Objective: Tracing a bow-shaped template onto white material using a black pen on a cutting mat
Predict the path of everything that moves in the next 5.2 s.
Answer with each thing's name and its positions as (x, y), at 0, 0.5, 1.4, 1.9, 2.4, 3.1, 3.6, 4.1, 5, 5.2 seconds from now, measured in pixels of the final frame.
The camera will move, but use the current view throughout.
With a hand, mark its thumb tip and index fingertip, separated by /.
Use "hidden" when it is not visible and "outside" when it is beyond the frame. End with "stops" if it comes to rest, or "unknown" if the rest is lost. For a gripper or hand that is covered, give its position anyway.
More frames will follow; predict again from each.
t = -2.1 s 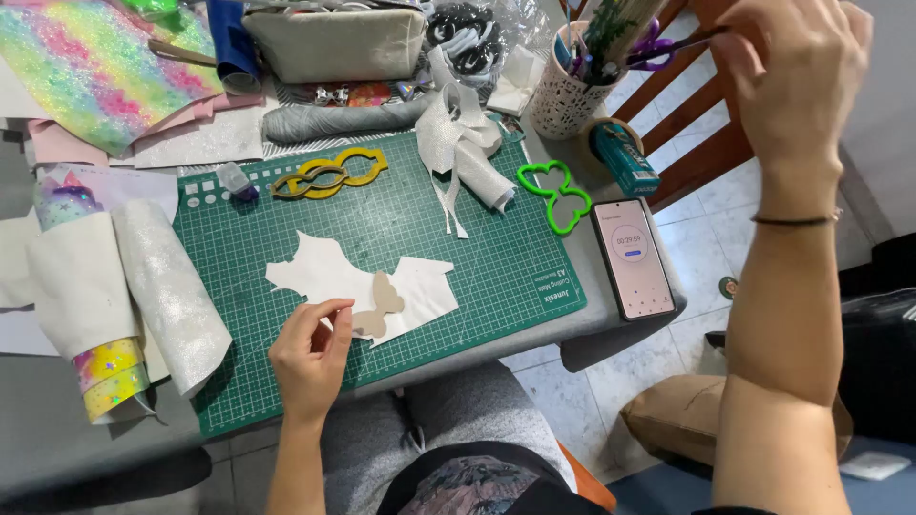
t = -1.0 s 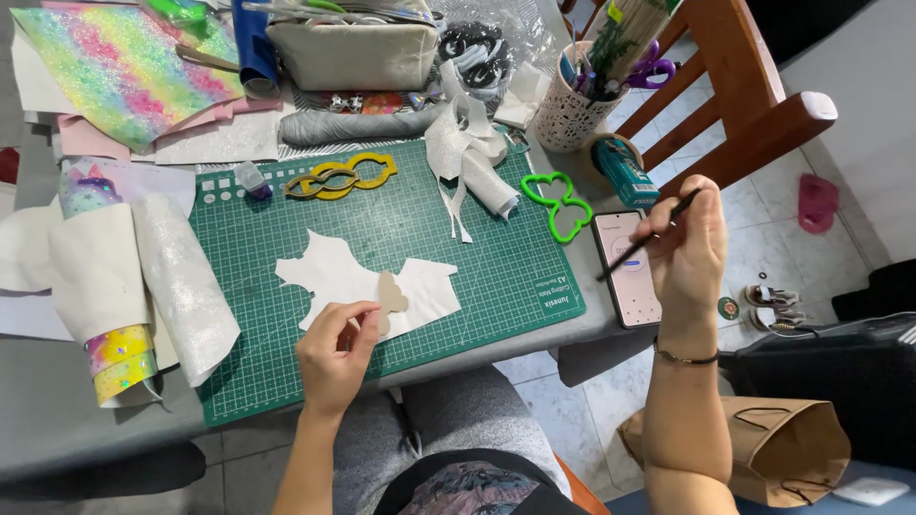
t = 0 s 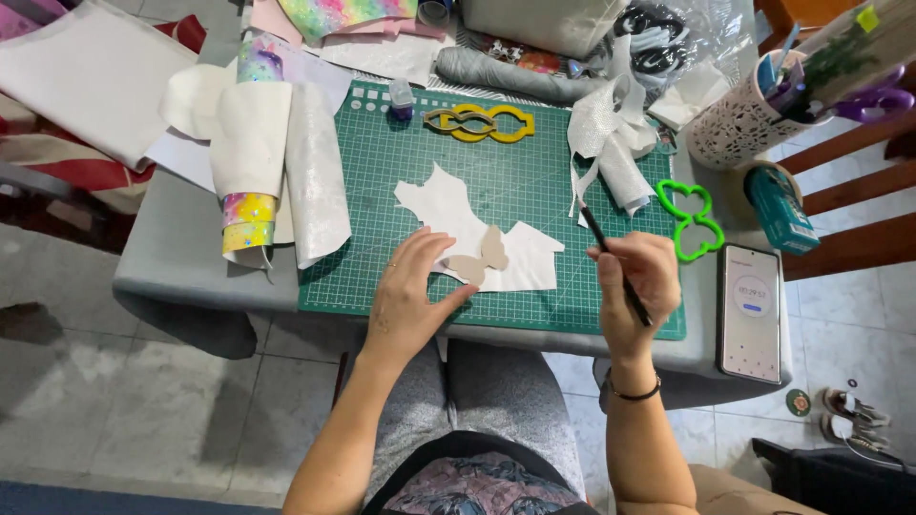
black pen: (615, 266) (540, 221) (598, 271) (610, 280) (601, 281) (602, 282) (601, 281) (600, 282) (641, 253) (622, 245)
beige bow-shaped template: (478, 259) (481, 264) (518, 278) (519, 279) (518, 279) (516, 278) (517, 278) (518, 279) (508, 280) (508, 280)
left hand: (480, 286)/(455, 241) (492, 292)/(472, 235) (508, 293)/(500, 250) (510, 291)/(500, 254) (499, 286)/(500, 252) (503, 286)/(494, 256) (504, 286)/(495, 256) (506, 285)/(498, 259) (533, 325)/(535, 288) (530, 328)/(533, 289)
right hand: (606, 254)/(611, 242) (490, 274)/(489, 217) (522, 296)/(541, 266) (548, 289)/(547, 267) (553, 287)/(541, 271) (561, 289)/(541, 270) (562, 289)/(540, 272) (563, 290)/(542, 273) (633, 269)/(610, 241) (601, 246)/(604, 244)

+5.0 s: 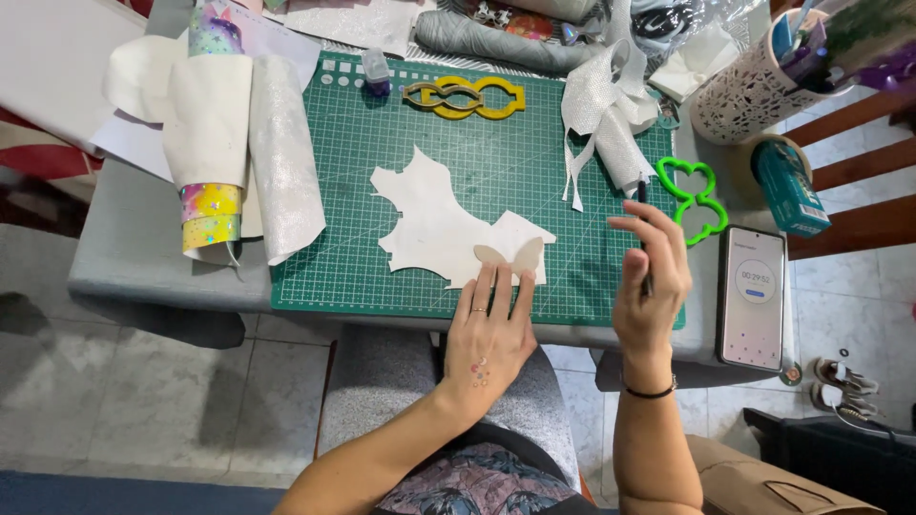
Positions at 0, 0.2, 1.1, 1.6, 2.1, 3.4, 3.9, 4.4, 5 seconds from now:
black pen: (646, 236) (624, 227) (569, 247) (560, 253) (561, 253) (524, 232) (568, 242) (562, 242) (576, 230)
left hand: (527, 314)/(529, 274) (524, 316)/(527, 275) (520, 319)/(525, 278) (520, 319)/(523, 286) (520, 320)/(524, 284) (518, 327)/(521, 286) stops
right hand: (637, 255)/(612, 222) (601, 228)/(604, 225) (531, 245)/(551, 246) (523, 251)/(545, 250) (526, 251)/(546, 250) (489, 234)/(509, 230) (536, 244)/(556, 242) (528, 246)/(547, 243) (541, 230)/(561, 231)

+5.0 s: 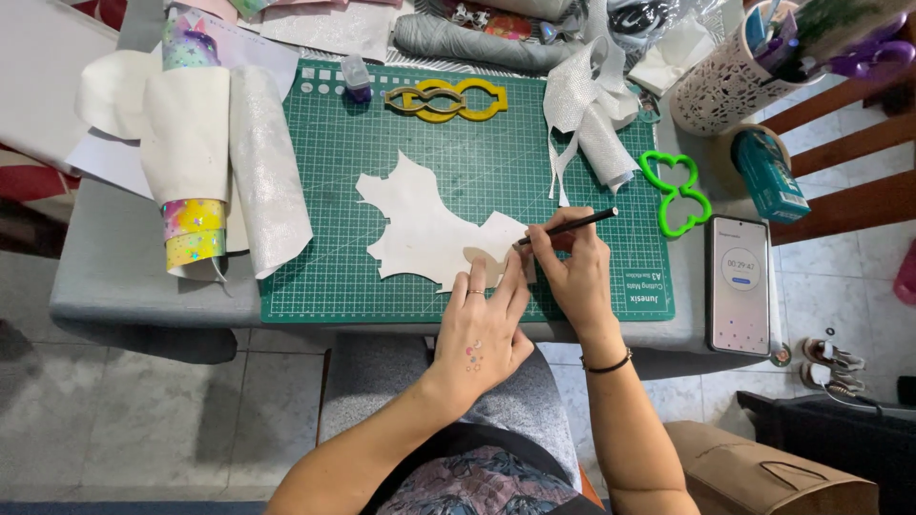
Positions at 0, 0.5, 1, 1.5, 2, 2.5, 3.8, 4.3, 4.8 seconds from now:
black pen: (567, 226) (583, 225) (591, 235) (587, 236) (588, 232) (581, 228) (587, 249) (584, 255) (582, 261)
left hand: (513, 327)/(522, 272) (516, 327)/(522, 274) (518, 324)/(524, 276) (524, 322)/(526, 276) (521, 324)/(525, 280) (518, 325)/(525, 279) (507, 314)/(522, 277) (507, 312)/(522, 277) (497, 279)/(517, 269)
right hand: (533, 228)/(552, 228) (553, 223)/(570, 225) (561, 229)/(578, 233) (554, 235)/(572, 237) (559, 230)/(574, 233) (551, 224)/(567, 228) (558, 244)/(574, 247) (555, 249)/(573, 253) (552, 257)/(568, 261)

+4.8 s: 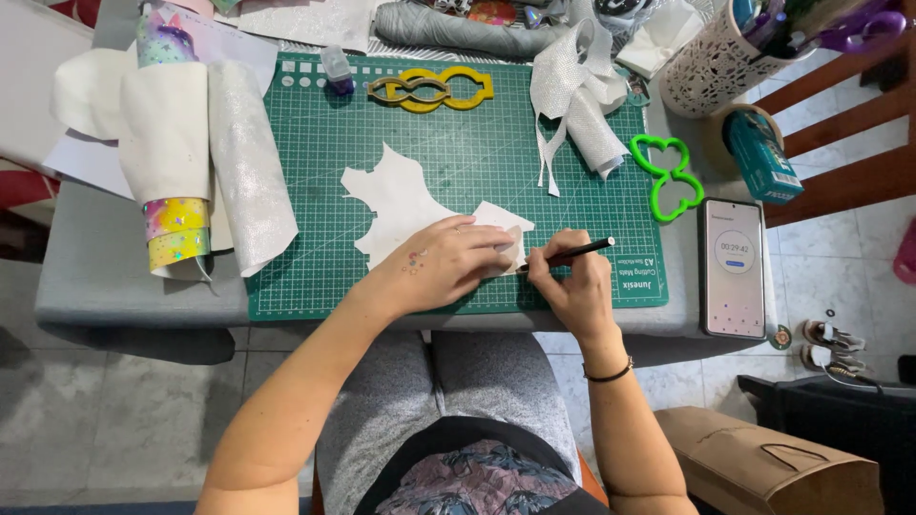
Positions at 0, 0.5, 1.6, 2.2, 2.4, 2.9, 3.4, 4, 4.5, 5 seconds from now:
black pen: (567, 255) (556, 257) (536, 258) (528, 261) (572, 254) (551, 251) (555, 253) (504, 209) (500, 217) (491, 210)
left hand: (481, 276)/(501, 265) (490, 272)/(509, 263) (489, 268)/(499, 260) (486, 268)/(500, 257) (486, 268)/(502, 257) (503, 270)/(504, 260) (532, 310)/(508, 258) (527, 318)/(505, 267) stops
right hand: (536, 251)/(552, 255) (519, 259)/(542, 259) (498, 258)/(517, 257) (489, 269)/(510, 262) (525, 250)/(543, 244) (541, 244)/(518, 237) (530, 238)/(521, 231) (470, 235)/(485, 218) (469, 239)/(483, 225) (457, 233)/(471, 221)

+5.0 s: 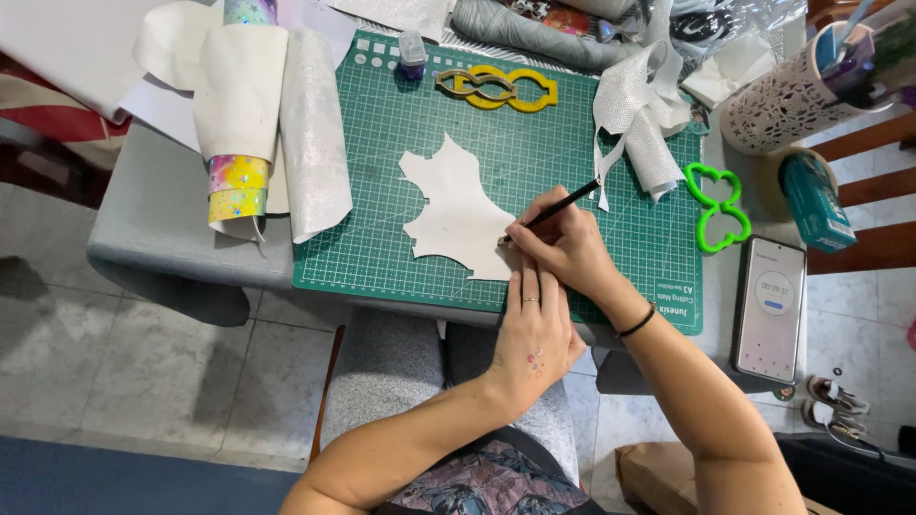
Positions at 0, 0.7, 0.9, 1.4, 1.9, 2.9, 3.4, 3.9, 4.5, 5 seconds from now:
black pen: (551, 212) (564, 222) (563, 226) (558, 227) (613, 209) (585, 264) (593, 263) (684, 274) (689, 292) (690, 289)
beige bow-shaped template: (514, 255) (514, 255) (514, 255) (514, 255) (514, 255) (514, 255) (514, 255) (514, 255) (562, 252) (567, 254)
left hand: (568, 325)/(552, 274) (568, 330)/(551, 281) (568, 331)/(553, 279) (567, 332)/(553, 280) (538, 289)/(541, 274) (530, 263)/(548, 257) (531, 263)/(551, 259) (542, 237)/(533, 227) (532, 270)/(513, 234) (526, 270)/(524, 243)
right hand: (513, 230)/(529, 220) (522, 240)/(542, 230) (524, 241)/(540, 232) (521, 247)/(538, 236) (568, 218)/(588, 210) (541, 263)/(568, 258) (549, 264)/(573, 262) (665, 255)/(675, 251) (669, 269)/(677, 265) (670, 269)/(680, 263)

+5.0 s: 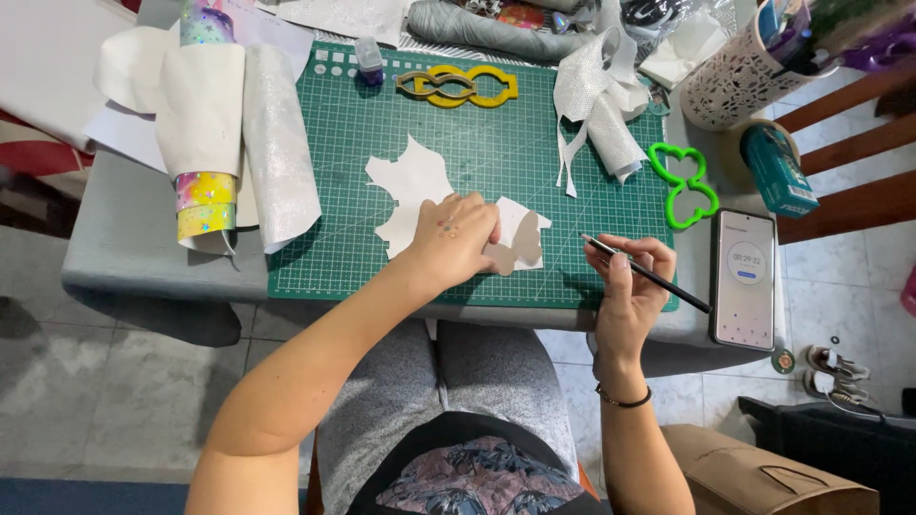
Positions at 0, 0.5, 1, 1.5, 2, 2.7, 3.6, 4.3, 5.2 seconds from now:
black pen: (646, 272) (657, 282) (647, 276) (594, 265) (579, 250) (576, 252) (549, 278) (553, 270) (555, 269)
beige bow-shaped template: (514, 248) (389, 188) (400, 219) (436, 241) (401, 183) (489, 223) (455, 218) (462, 216) (471, 223)
irregular white material piece: (432, 200) (432, 200) (432, 200) (432, 200) (475, 220) (472, 208) stops
left hand: (493, 267)/(488, 240) (375, 211)/(374, 206) (395, 243)/(392, 242) (446, 268)/(436, 273) (399, 214)/(400, 211) (494, 250)/(481, 237) (460, 237)/(448, 240) (459, 243)/(452, 239) (454, 262)/(459, 223)
right hand: (624, 254)/(635, 248) (652, 248)/(655, 240) (683, 262)/(630, 238) (582, 224)/(566, 205) (538, 237)/(549, 211) (532, 241)/(539, 208) (516, 264)/(505, 270) (525, 259)/(504, 264) (528, 256)/(506, 257)

